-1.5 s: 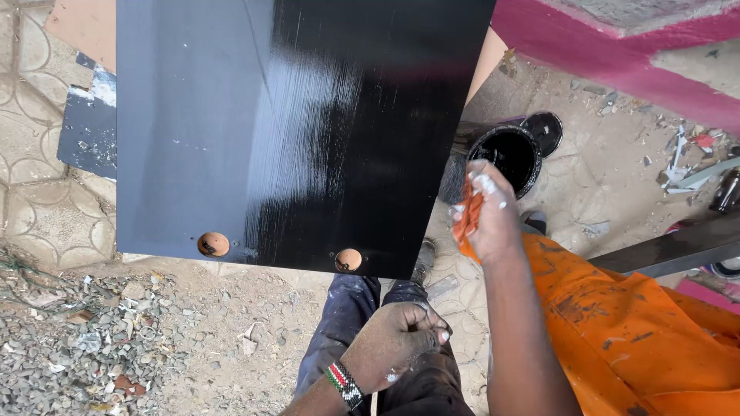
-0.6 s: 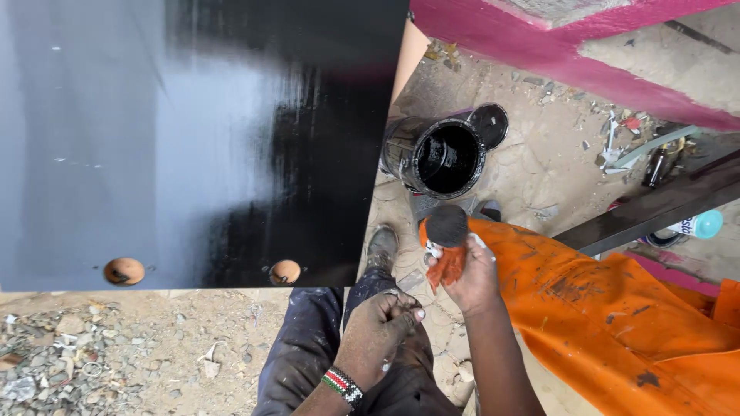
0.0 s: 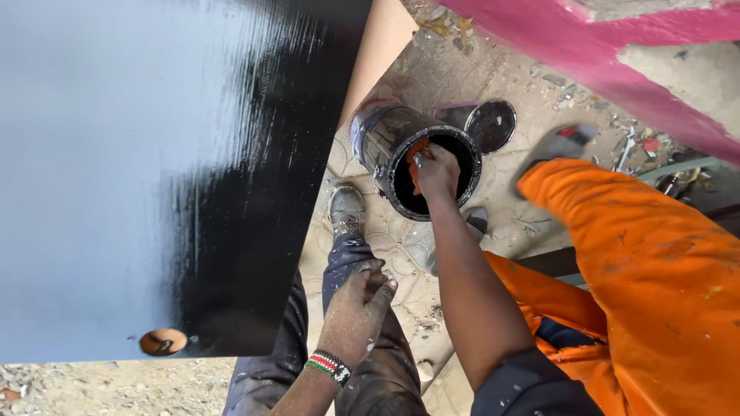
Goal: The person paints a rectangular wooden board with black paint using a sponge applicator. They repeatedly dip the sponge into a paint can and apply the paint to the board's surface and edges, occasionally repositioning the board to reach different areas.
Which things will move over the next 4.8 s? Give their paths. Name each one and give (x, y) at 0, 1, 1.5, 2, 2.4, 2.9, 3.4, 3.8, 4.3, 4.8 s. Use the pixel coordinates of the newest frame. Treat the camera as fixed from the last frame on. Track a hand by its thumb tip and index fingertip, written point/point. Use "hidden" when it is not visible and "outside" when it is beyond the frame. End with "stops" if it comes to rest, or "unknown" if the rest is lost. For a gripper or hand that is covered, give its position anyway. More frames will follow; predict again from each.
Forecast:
glossy black wooden board with two hinge holes: (145, 150) (145, 150) (145, 150) (145, 150) (145, 150) (13, 27) (131, 3) (140, 23) (115, 4) (116, 2)
orange sponge applicator with black tip: (419, 162) (427, 179) (433, 193) (489, 183) outside outside outside outside outside outside
left hand: (390, 285)/(382, 266) (398, 238)/(383, 216) (401, 230)/(381, 201) (423, 276)/(450, 269) outside outside outside outside outside outside
right hand: (421, 154)/(422, 150) (430, 164)/(428, 172) (422, 174)/(422, 180) (504, 144)/(466, 163) outside outside outside outside outside outside

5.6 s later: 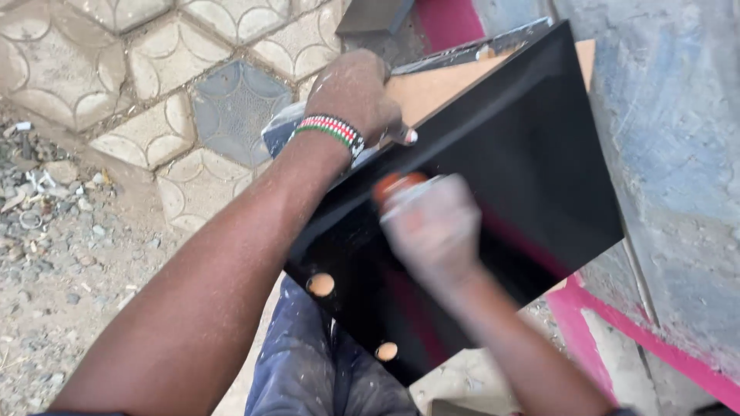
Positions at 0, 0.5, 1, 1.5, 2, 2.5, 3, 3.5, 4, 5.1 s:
glossy black wooden board with two hinge holes: (474, 202) (478, 204) (456, 217) (477, 203) (463, 219) (458, 221) (458, 221) (458, 221) (437, 222) (449, 184)
orange sponge applicator with black tip: (399, 191) (294, 263) (638, 17) (519, 156) (405, 289) (532, 109) (281, 272) (595, 267) (691, 170) (633, 135)
left hand: (407, 145)/(378, 106) (381, 121)/(379, 113) (405, 142)/(375, 115) (392, 125)/(386, 110) (358, 97)/(362, 111) (281, 224)/(278, 227) (150, 253)/(205, 220) (297, 297)/(283, 273) (298, 303)/(314, 286) (317, 278)/(318, 285)
right hand: (396, 189)/(408, 219) (293, 292)/(305, 312) (664, 17)/outside (241, 339)/(249, 329) (415, 289)/(420, 274) (535, 106)/(538, 95) (289, 277)/(278, 259) (574, 280)/(594, 268) (671, 173)/(663, 167) (619, 131)/(591, 127)

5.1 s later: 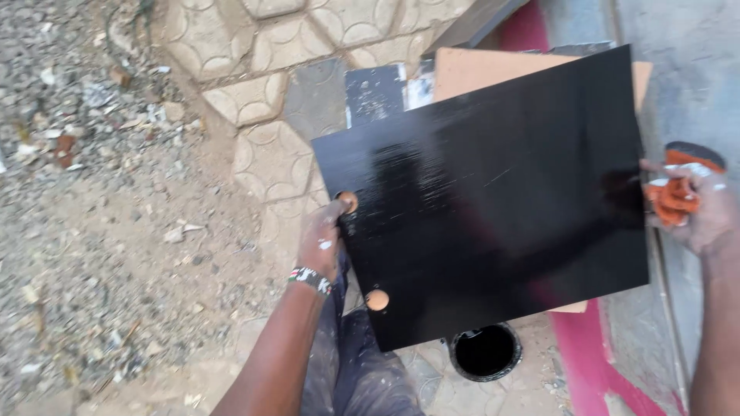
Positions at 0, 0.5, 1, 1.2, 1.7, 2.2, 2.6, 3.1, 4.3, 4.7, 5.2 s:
glossy black wooden board with two hinge holes: (488, 194) (469, 215) (325, 117) outside outside outside outside outside outside outside outside
orange sponge applicator with black tip: (684, 179) (725, 208) (645, 136) outside outside outside outside outside outside outside outside
left hand: (350, 203)/(349, 209) (316, 174)/(286, 204) (95, 63)/(113, 67) outside unknown
right hand: (670, 172)/(642, 166) (708, 198)/(669, 179) (622, 121)/(610, 83) outside/(431, 22) outside outside outside outside outside outside outside

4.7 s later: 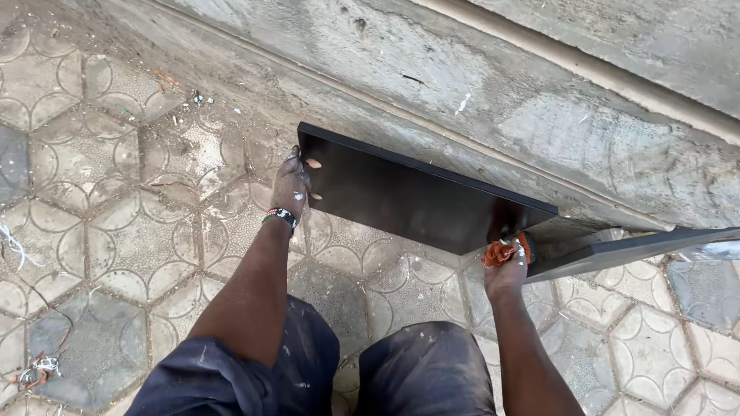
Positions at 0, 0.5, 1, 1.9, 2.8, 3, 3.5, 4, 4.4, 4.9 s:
glossy black wooden board with two hinge holes: (414, 194) (411, 194) (410, 199) (396, 194) (394, 203) (399, 199) (409, 195) (419, 181) (395, 175) (413, 178)
orange sponge applicator with black tip: (509, 251) (501, 260) (409, 217) (410, 170) (557, 221) (508, 211) (349, 162) (295, 141) (422, 178) (442, 195)
left hand: (313, 183)/(310, 158) (297, 157)/(300, 156) (291, 147)/(304, 151) (293, 141)/(302, 155) (283, 145)/(303, 162) (287, 143)/(306, 160) (282, 145)/(309, 162) (302, 172)/(300, 151) (270, 128)/(299, 145) (288, 137)/(296, 139)
right hand: (514, 240)/(510, 254) (500, 251)/(489, 263) (426, 179)/(407, 211) (408, 166)/(416, 166) (567, 219)/(572, 219) (519, 208)/(521, 207) (343, 157)/(352, 154) (293, 134)/(302, 125) (430, 178)/(430, 171) (456, 191)/(453, 189)

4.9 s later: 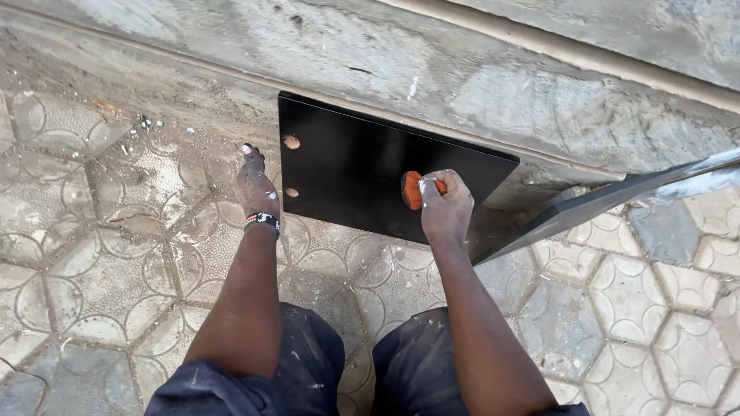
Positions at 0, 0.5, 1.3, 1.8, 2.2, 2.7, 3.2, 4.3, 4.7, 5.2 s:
matte black wooden board with two hinge holes: (584, 210) (584, 210) (621, 204) (550, 219) (606, 265) outside outside outside outside outside
orange sponge applicator with black tip: (414, 190) (455, 291) outside outside outside outside outside outside outside outside
left hand: (250, 155)/(259, 156) (362, 336)/(361, 359) outside/(716, 250) (623, 204)/(601, 201) (700, 258)/(683, 262) outside outside outside outside outside
right hand: (427, 184)/(423, 182) (468, 290)/(467, 287) outside outside outside outside outside outside outside outside

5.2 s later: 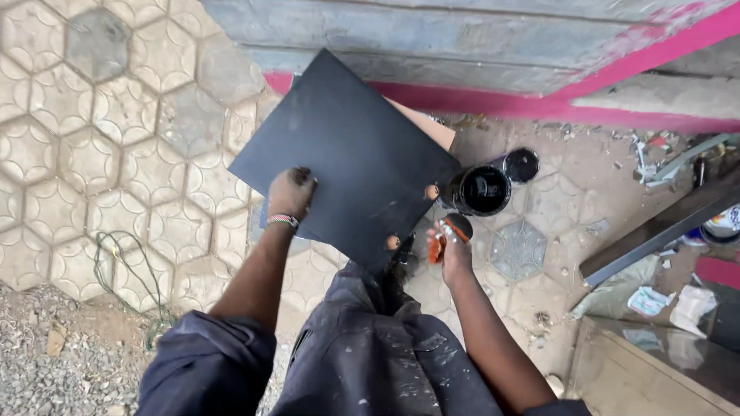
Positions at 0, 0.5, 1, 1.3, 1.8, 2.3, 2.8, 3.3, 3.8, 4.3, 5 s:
matte black wooden board with two hinge holes: (341, 159) (347, 167) (365, 192) (360, 218) (360, 211) (372, 188) (382, 179) (384, 215) stops
orange sponge applicator with black tip: (451, 235) (448, 208) (460, 195) (454, 211) (455, 194) (470, 190) (487, 179) (506, 205) (482, 198) (475, 183) (481, 199)
left hand: (313, 179)/(308, 173) (300, 126)/(275, 113) (292, 166)/(278, 172) (284, 193)/(269, 201) (286, 192)/(276, 203) (292, 161)/(278, 168) (304, 154)/(291, 144) (470, 199)/(472, 210) (475, 231)/(476, 224) (475, 220)/(467, 225) (466, 236)/(463, 230)
right hand: (438, 225)/(437, 223) (443, 197)/(443, 203) (451, 188)/(455, 190) (442, 204)/(447, 204) (442, 186)/(447, 189) (459, 183)/(465, 185) (478, 170)/(479, 171) (514, 199)/(504, 208) (477, 195)/(479, 191) (473, 182)/(474, 181) (481, 189)/(481, 191)

